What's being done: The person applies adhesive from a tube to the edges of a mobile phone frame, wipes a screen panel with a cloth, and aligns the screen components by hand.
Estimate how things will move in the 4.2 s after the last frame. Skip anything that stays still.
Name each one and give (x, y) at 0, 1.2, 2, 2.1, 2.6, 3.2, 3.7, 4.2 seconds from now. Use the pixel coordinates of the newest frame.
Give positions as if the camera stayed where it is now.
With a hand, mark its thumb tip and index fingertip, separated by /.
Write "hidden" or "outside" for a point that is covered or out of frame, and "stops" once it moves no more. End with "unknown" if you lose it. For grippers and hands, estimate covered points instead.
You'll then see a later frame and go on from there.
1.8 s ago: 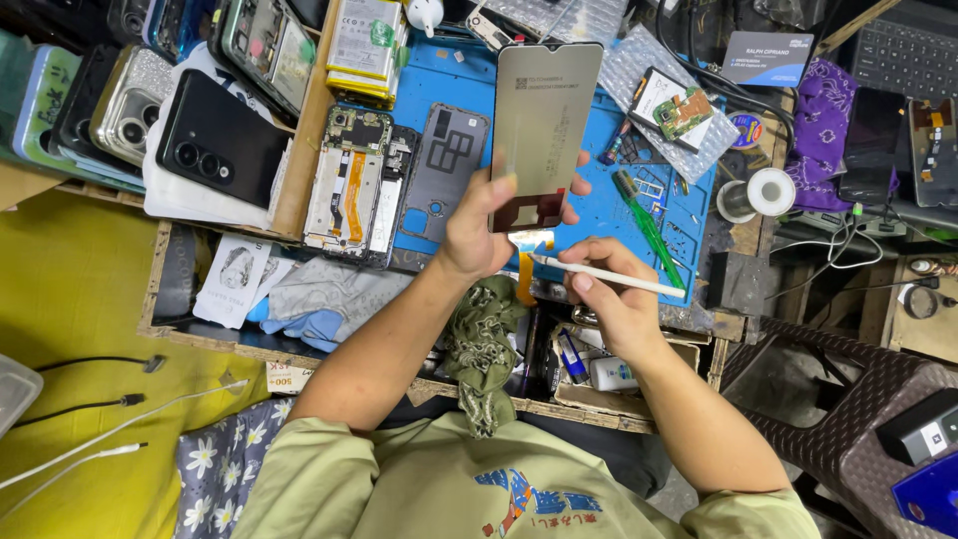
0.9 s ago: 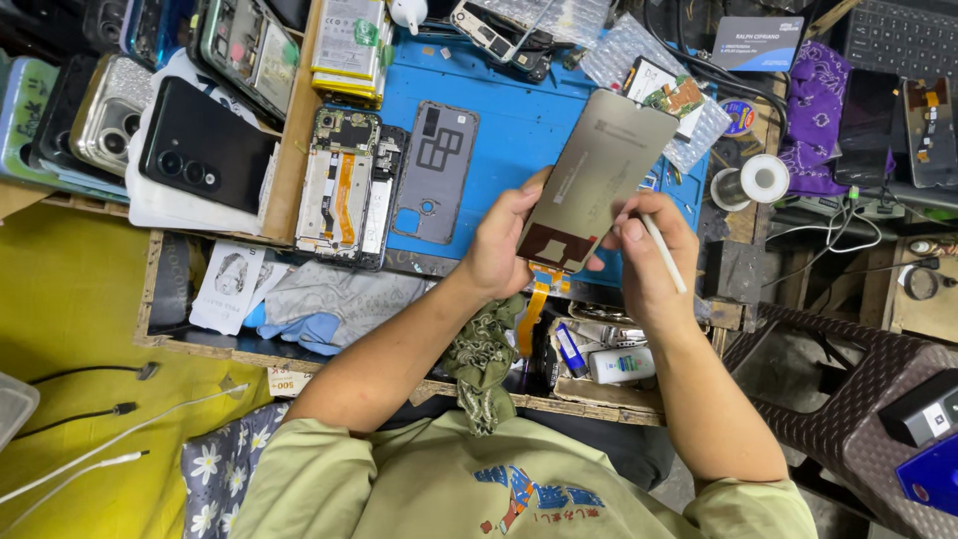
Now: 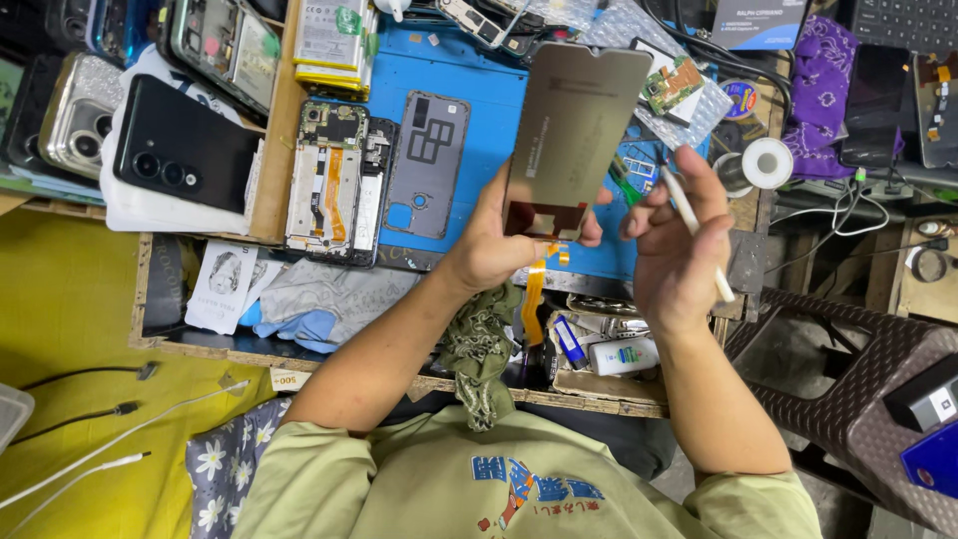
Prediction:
phone screen panel with flex cable: (572, 142) (539, 126) stops
white pen-shaped craft knife: (695, 229) (645, 268) (644, 266) stops
left hand: (546, 244)/(580, 161) (527, 235)/(564, 160) (528, 234)/(562, 158) (525, 235)/(565, 162) (522, 236)/(561, 158) (538, 231)/(557, 158) (535, 229)/(559, 158) (532, 232)/(551, 154)
right hand: (730, 226)/(686, 165) (600, 252)/(595, 240) (599, 249)/(592, 239) (599, 246)/(592, 237) (599, 245)/(589, 238) stops

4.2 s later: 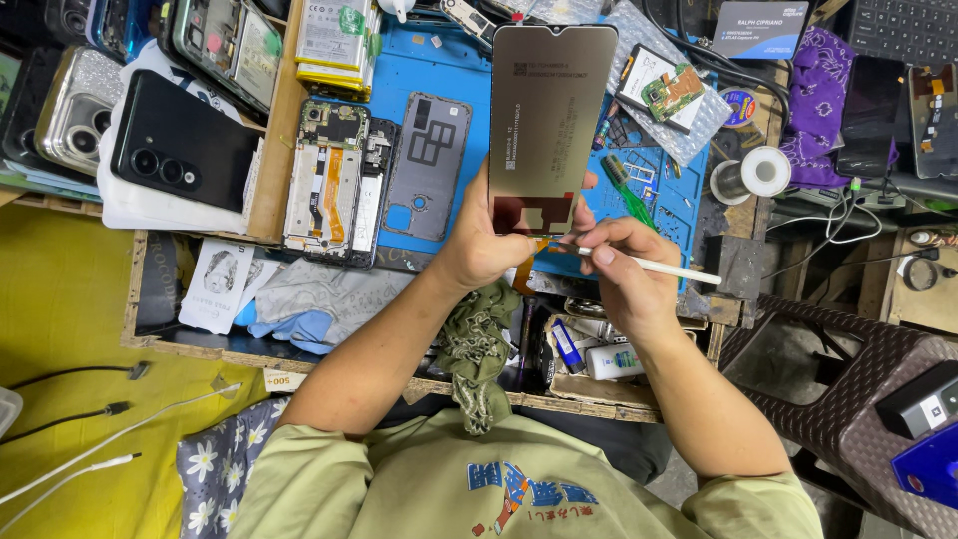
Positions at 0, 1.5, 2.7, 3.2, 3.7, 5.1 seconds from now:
white pen-shaped craft knife: (647, 265) (641, 276) (646, 287) (687, 266) (660, 266) (655, 268)
right hand: (602, 252)/(590, 243) (587, 258)/(583, 246) (568, 246)/(581, 243) (616, 245)/(623, 232) (607, 252)/(600, 234) (600, 260)/(589, 237)

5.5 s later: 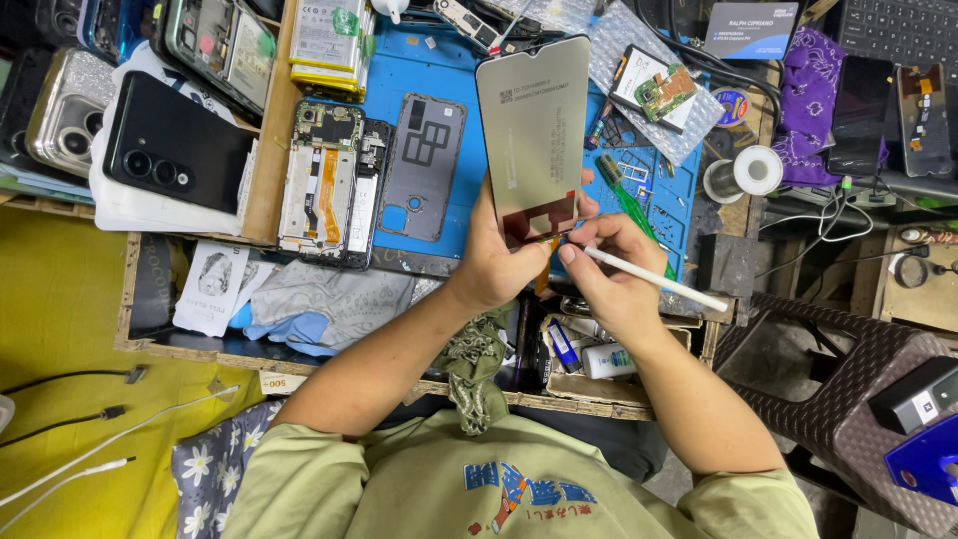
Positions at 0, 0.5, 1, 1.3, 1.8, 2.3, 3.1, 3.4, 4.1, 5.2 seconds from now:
white pen-shaped craft knife: (650, 277) (651, 287) (710, 236) (693, 237) (665, 272) (674, 260) (629, 268) stops
left hand: (547, 237)/(554, 166) (536, 214)/(544, 156) (509, 176)/(549, 134) (517, 181)/(559, 136) (515, 178)/(556, 133) (523, 232)/(544, 142) (520, 237)/(542, 148) (530, 232)/(542, 148) (520, 231)/(540, 152) (520, 229)/(538, 146)
right hand: (565, 249)/(578, 240) (561, 255)/(573, 252) (643, 214)/(628, 211) (625, 216)/(624, 216) (603, 224)/(616, 217) (624, 249)/(617, 235) (578, 261)/(577, 249) (576, 261)/(575, 248) (573, 263)/(564, 250) (574, 260)/(571, 247)

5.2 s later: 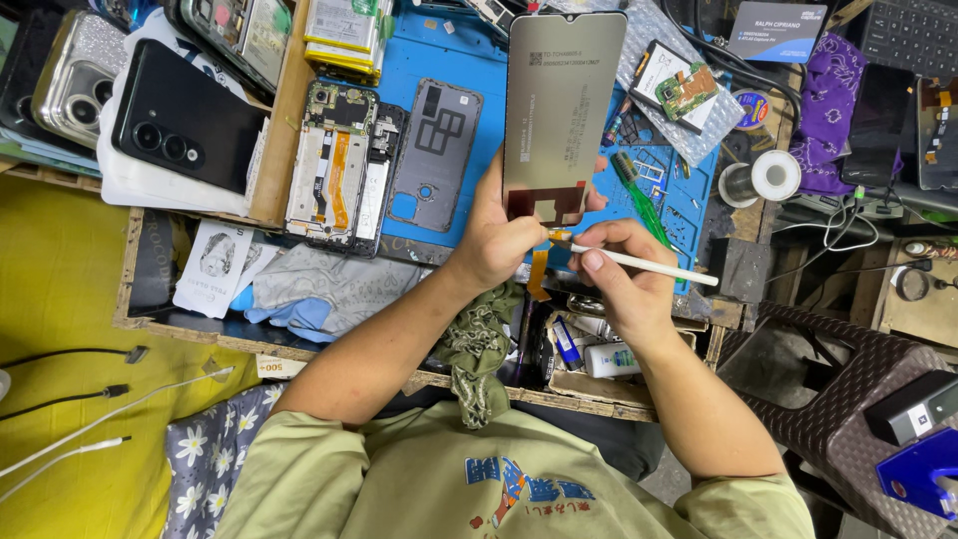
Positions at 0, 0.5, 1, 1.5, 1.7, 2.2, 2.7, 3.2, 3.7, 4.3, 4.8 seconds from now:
phone screen panel with flex cable: (558, 120) (556, 120) (559, 123) (558, 123) (561, 125) (574, 137) (573, 138) (569, 137) (547, 117) (561, 121) (564, 115)
white pen-shaped craft knife: (641, 264) (641, 265) (641, 261) (639, 263) (639, 264) (639, 289) (632, 299) (631, 306) (779, 273) (878, 280) (738, 258)
left hand: (539, 219)/(564, 134) (538, 220)/(563, 135) (535, 225)/(563, 140) (536, 226)/(563, 141) (539, 226)/(570, 147) (533, 214)/(575, 149) (502, 210)/(574, 146) (504, 195)/(572, 142) (479, 166)/(569, 131) (494, 166)/(573, 134) (489, 153)/(578, 127)
right hand: (590, 254)/(587, 240) (591, 255)/(588, 241) (593, 255)/(587, 239) (591, 258)/(585, 242) (587, 259)/(583, 243) (561, 264)/(573, 249) (559, 247)/(568, 240) (554, 257)/(562, 256) (674, 244)/(675, 244) (794, 250)/(794, 249) (701, 302)/(728, 312)

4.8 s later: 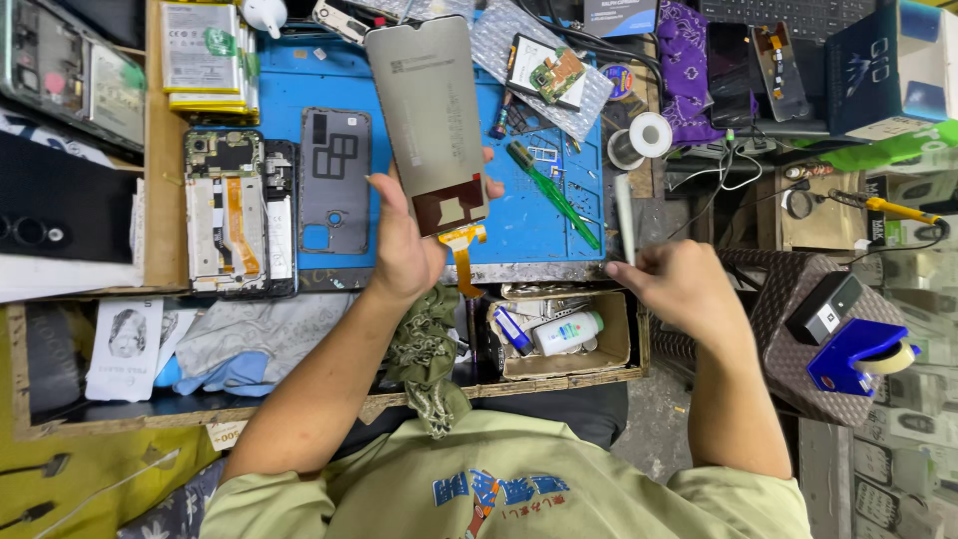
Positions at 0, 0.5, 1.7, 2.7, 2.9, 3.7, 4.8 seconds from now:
phone screen panel with flex cable: (431, 126) (451, 131) (472, 162) (481, 169) (481, 169) (491, 175) (484, 176)
white pen-shaped craft knife: (626, 222) (611, 235) stops
left hand: (365, 176)/(452, 133) (396, 160)/(476, 137) (425, 189)/(482, 153) (438, 198)/(478, 168) (439, 199)/(479, 170) (445, 201)/(487, 164) (439, 200)/(485, 161)
right hand: (618, 268)/(644, 272) (617, 248)/(618, 233) (505, 258)/(510, 256) (500, 259)/(508, 250) (497, 258)/(505, 249) (494, 259)/(515, 204) (479, 261)/(552, 155)

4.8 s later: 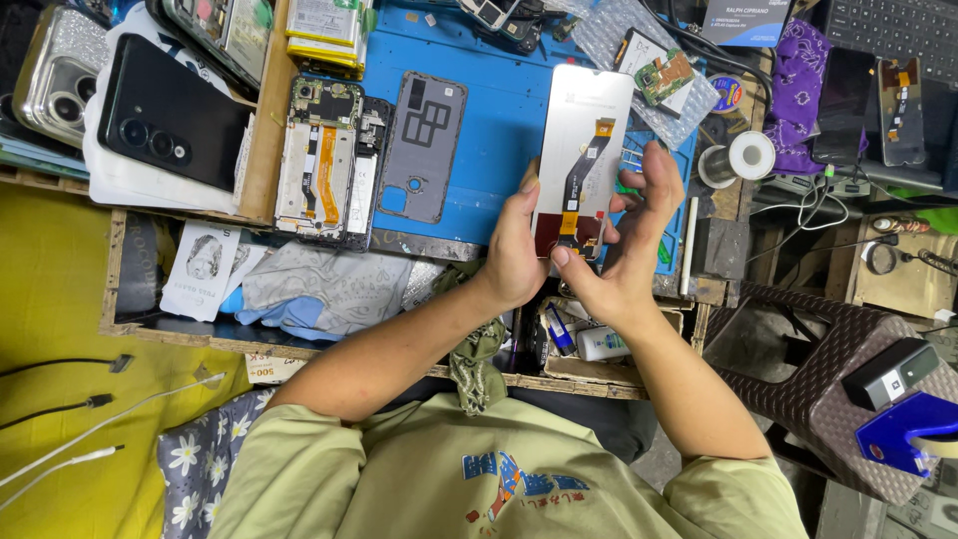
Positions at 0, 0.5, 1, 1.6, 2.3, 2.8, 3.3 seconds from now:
phone screen panel with flex cable: (581, 165) (587, 166) (635, 232) (636, 285) (613, 362) (652, 422) (704, 378)
olive green bandana cloth: (474, 353) (474, 353) (474, 353) (474, 353) (501, 374) (482, 384) (499, 352)
left hand: (530, 181)/(584, 150) (537, 183)/(589, 155) (612, 245)/(642, 191) (452, 335)/(444, 329) (489, 369)/(481, 363) (438, 412)/(433, 368) (355, 317)/(362, 296)
right hand: (554, 251)/(659, 156) (560, 245)/(647, 163) (619, 259)/(633, 179) (641, 316)/(616, 240) (637, 417)/(569, 328) (677, 489)/(567, 338) (731, 445)/(649, 338)

